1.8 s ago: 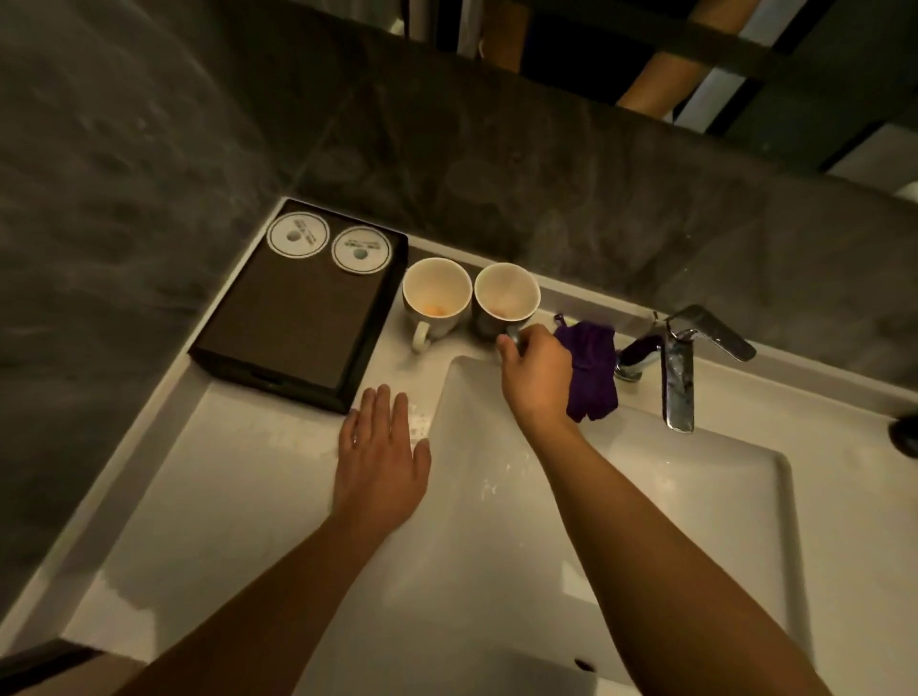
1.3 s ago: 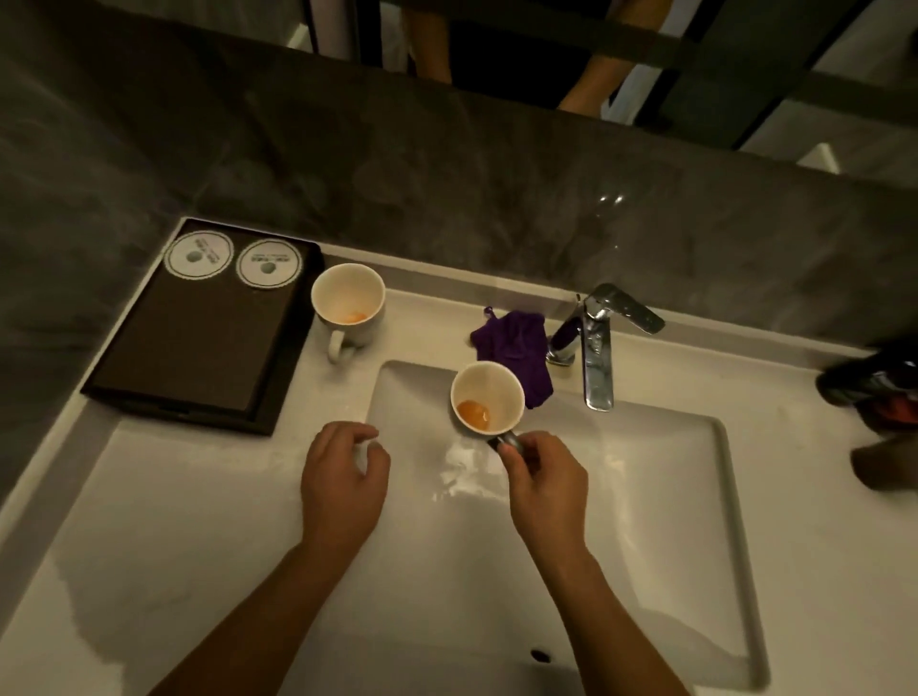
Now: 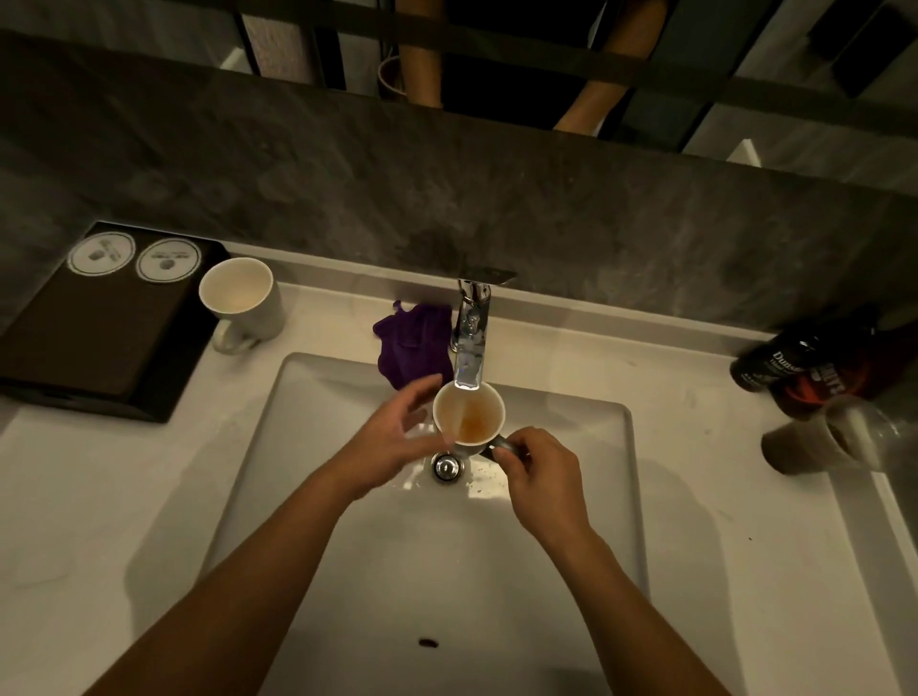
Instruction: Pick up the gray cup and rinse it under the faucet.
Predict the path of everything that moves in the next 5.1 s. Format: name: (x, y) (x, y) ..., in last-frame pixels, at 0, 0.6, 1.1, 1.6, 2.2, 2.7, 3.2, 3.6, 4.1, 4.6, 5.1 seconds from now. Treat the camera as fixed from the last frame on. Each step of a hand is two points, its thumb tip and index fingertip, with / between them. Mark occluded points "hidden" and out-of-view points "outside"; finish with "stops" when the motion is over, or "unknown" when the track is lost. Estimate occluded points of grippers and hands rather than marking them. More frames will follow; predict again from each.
gray cup: (469, 416) (462, 424) (460, 437) (470, 453) (468, 437) (465, 439) (465, 448) (461, 448) (462, 443) (450, 426) (396, 463)
left hand: (460, 441)/(448, 384) (468, 465)/(450, 393) (483, 450)/(450, 399) (456, 414)/(460, 426) (453, 400)/(450, 395) (454, 399)/(458, 410) (452, 400)/(468, 423) (449, 407)/(462, 421) (455, 400)/(459, 406) (426, 402)/(435, 407) (364, 461)/(381, 466)
right hand: (498, 446)/(505, 453) (496, 452)/(498, 454) (498, 432)/(496, 433) (506, 427)/(484, 445) (500, 408)/(483, 443) (495, 401)/(480, 444) (505, 410)/(487, 437) (498, 408)/(487, 436) (491, 400)/(483, 447) (472, 444)/(470, 463) (412, 477)/(418, 482)

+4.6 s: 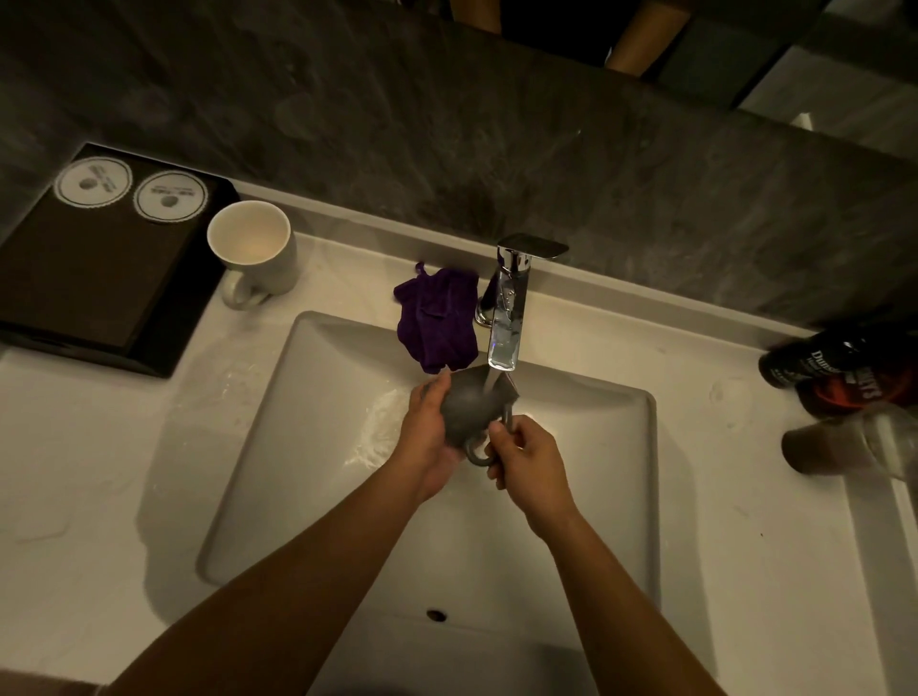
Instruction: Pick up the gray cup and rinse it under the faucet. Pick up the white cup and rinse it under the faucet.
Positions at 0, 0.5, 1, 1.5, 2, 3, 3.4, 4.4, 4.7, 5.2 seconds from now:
gray cup: (473, 403) (416, 437) (358, 357) (335, 295) (327, 281) stops
white cup: (254, 247) (254, 247) (254, 247) (254, 247) (254, 247) (252, 294) (373, 408) (479, 401) (480, 409) (483, 422)
left hand: (449, 376)/(455, 380) (381, 432)/(398, 439) (260, 415)/(236, 385) (238, 422)/(199, 380) (237, 423)/(200, 381) (236, 421)/(199, 379) (375, 456)/(350, 373) (488, 442)/(466, 375) (504, 439)/(476, 376) (478, 386)/(478, 374)
right hand: (497, 425)/(492, 443) (432, 454)/(437, 458) (376, 386)/(383, 387) (344, 317)/(355, 324) (336, 309)/(362, 306) (277, 332)/(287, 339) (410, 441)/(412, 439) (516, 429)/(516, 425) (517, 421)/(513, 418) (517, 412)/(500, 419)

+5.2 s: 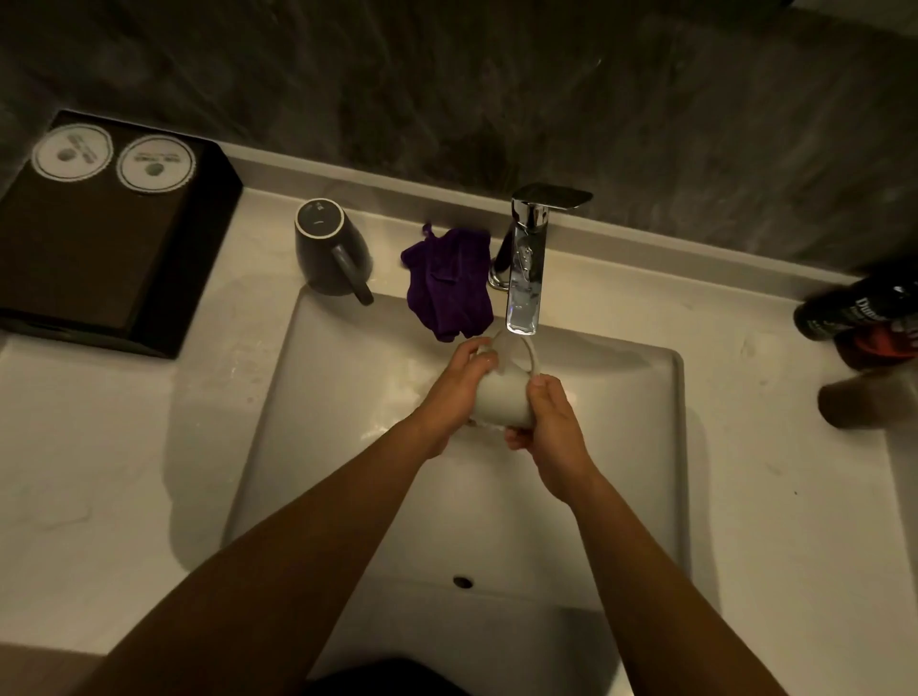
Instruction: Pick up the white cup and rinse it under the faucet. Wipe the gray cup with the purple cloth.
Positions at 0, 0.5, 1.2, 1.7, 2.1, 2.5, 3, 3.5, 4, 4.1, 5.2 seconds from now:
white cup: (502, 390) (506, 401) (500, 392) (503, 394) (505, 399) (500, 396) (491, 385) (464, 401) (397, 385) (371, 368) (239, 293)
left hand: (495, 353)/(494, 341) (493, 354)/(494, 338) (488, 343)/(500, 366) (487, 345)/(500, 360) (491, 352)/(496, 356) (488, 352)/(491, 364) (472, 341)/(480, 354) (434, 372)/(453, 387) (348, 396)/(335, 382) (310, 401)/(297, 386) (243, 416)/(192, 374)
right hand: (538, 378)/(519, 386) (544, 363)/(524, 395) (541, 360)/(524, 388) (547, 369)/(526, 389) (552, 364)/(525, 390) (541, 348)/(524, 392) (520, 370)/(519, 401) (489, 425)/(490, 426) (420, 404)/(421, 405) (394, 387)/(397, 385) (338, 296)/(358, 269)

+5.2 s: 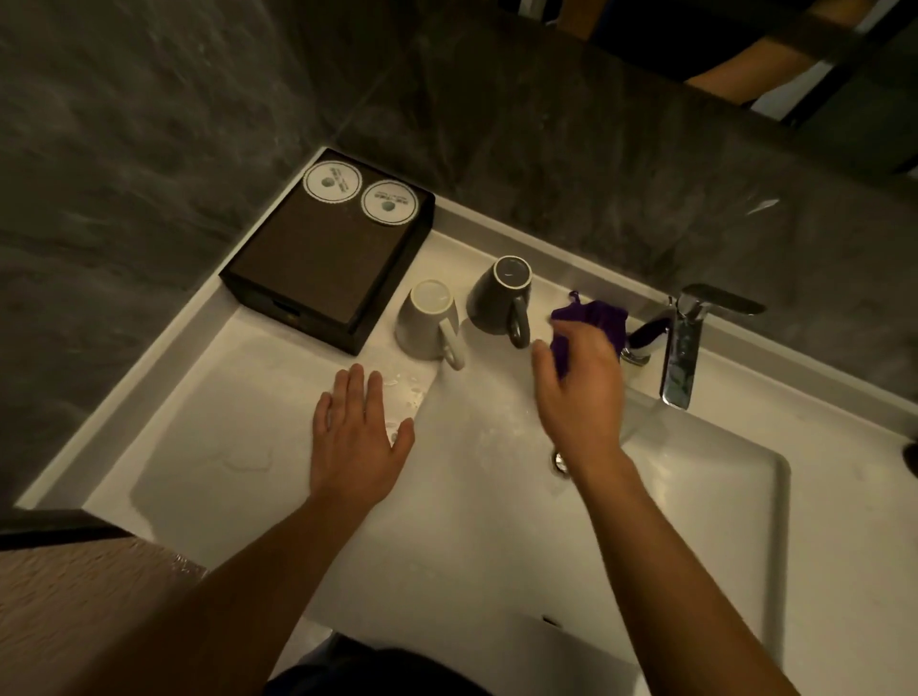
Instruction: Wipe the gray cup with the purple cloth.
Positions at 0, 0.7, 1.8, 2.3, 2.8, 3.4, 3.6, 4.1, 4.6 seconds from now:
gray cup: (501, 296) (501, 296) (513, 293) (515, 302) (540, 352) (526, 393) (516, 382) (544, 404) (547, 406)
purple cloth: (591, 324) (591, 324) (588, 331) (583, 336) (605, 398) (596, 424) (604, 419) (608, 417) (626, 404)
chrome faucet lever: (723, 300) (725, 313) (732, 316) stops
left hand: (406, 417)/(370, 372) (406, 418)/(371, 376) (534, 295)/(523, 259) (530, 293)/(518, 256) (523, 346)/(524, 316) (521, 349)/(526, 362) (506, 347)/(509, 347) (528, 361)/(535, 363) (526, 379)/(521, 372)
right hand: (538, 341)/(553, 322) (711, 356)/(736, 331) (546, 357)/(574, 320) (583, 373)/(576, 335) (624, 379)/(604, 347) (548, 437)/(553, 393) (570, 450)/(595, 380) (622, 386)/(607, 373) (621, 403)/(621, 411)

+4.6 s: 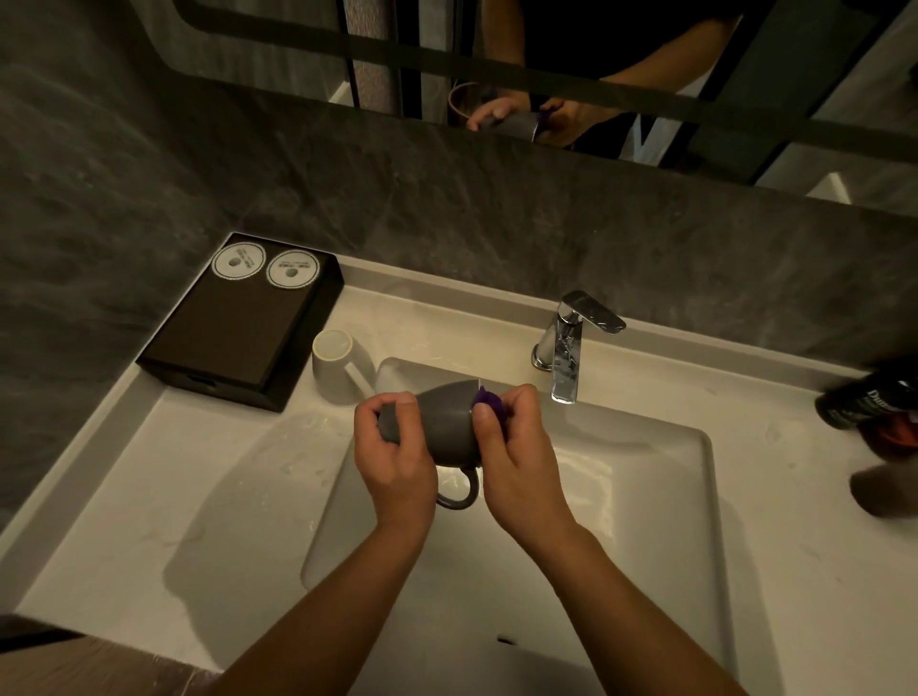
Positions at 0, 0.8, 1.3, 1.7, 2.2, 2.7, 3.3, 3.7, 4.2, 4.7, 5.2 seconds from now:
gray cup: (442, 423) (450, 423) (453, 423) (454, 433) (454, 430) (449, 436) (461, 425) (460, 414) (472, 421) (469, 410) (471, 419)
purple cloth: (491, 406) (497, 412) (513, 405) (495, 434) (503, 423) (504, 439) hidden hidden hidden hidden hidden
left hand: (404, 401)/(403, 396) (426, 389)/(443, 404) (448, 412)/(415, 380) (415, 388)/(427, 402) (416, 399)/(418, 405) (413, 417)/(433, 410) (424, 374)/(448, 393) (435, 391)/(428, 368) (446, 396)/(442, 383) (435, 369)/(453, 377) (431, 370)/(461, 391)
right hand: (479, 405)/(483, 413) (483, 408)/(489, 424) (498, 398)/(503, 411) (513, 403)/(495, 436) (480, 412)/(471, 419) (482, 423)/(469, 442) (493, 401)/(476, 434) (501, 380)/(468, 395) (520, 381)/(485, 390) (506, 393)/(480, 418) (501, 419)/(481, 428)

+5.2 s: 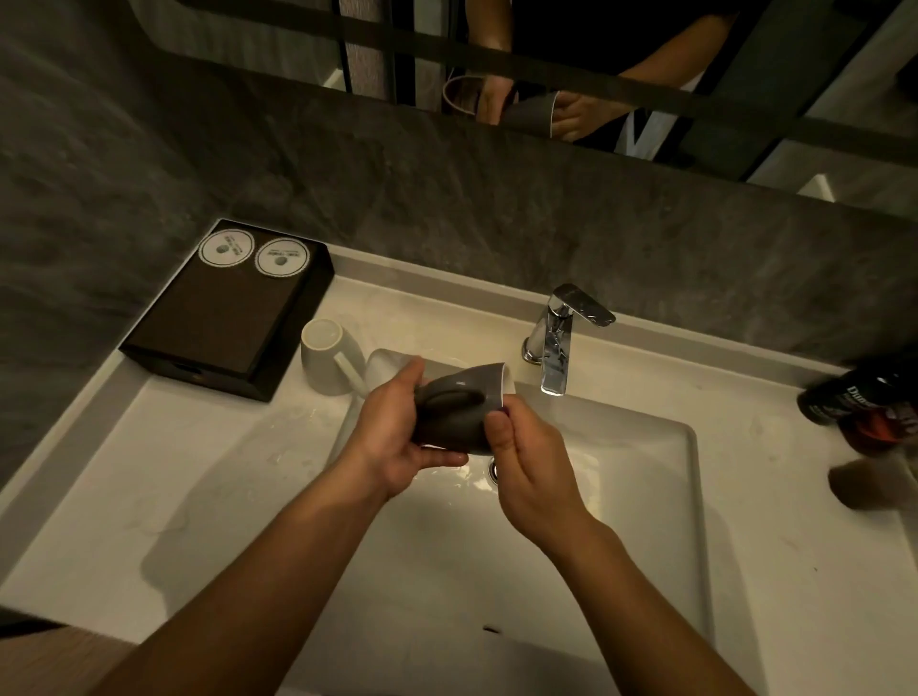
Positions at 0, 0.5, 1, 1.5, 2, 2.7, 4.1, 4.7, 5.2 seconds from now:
gray cup: (460, 409) (478, 407) (472, 413) (472, 468) (444, 425) (448, 399) (472, 400) (461, 413) (457, 398)
purple cloth: hidden hidden hidden hidden (493, 375) (469, 407) (517, 406) (506, 419) (499, 414)
left hand: (421, 360)/(450, 381) (437, 378)/(451, 365) (431, 373)/(448, 395) (509, 469)/(491, 424) (419, 374)/(459, 399) (436, 363)/(468, 376) (432, 349)/(462, 360) (465, 362)/(464, 374) (437, 349)/(479, 356)
right hand: (490, 408)/(470, 417) (521, 368)/(486, 383) (511, 389)/(486, 417) (477, 394)/(481, 438) (524, 383)/(494, 379) (449, 410)/(487, 347) (540, 352)/(540, 352) (550, 355)/(519, 364) (501, 355)/(492, 337)

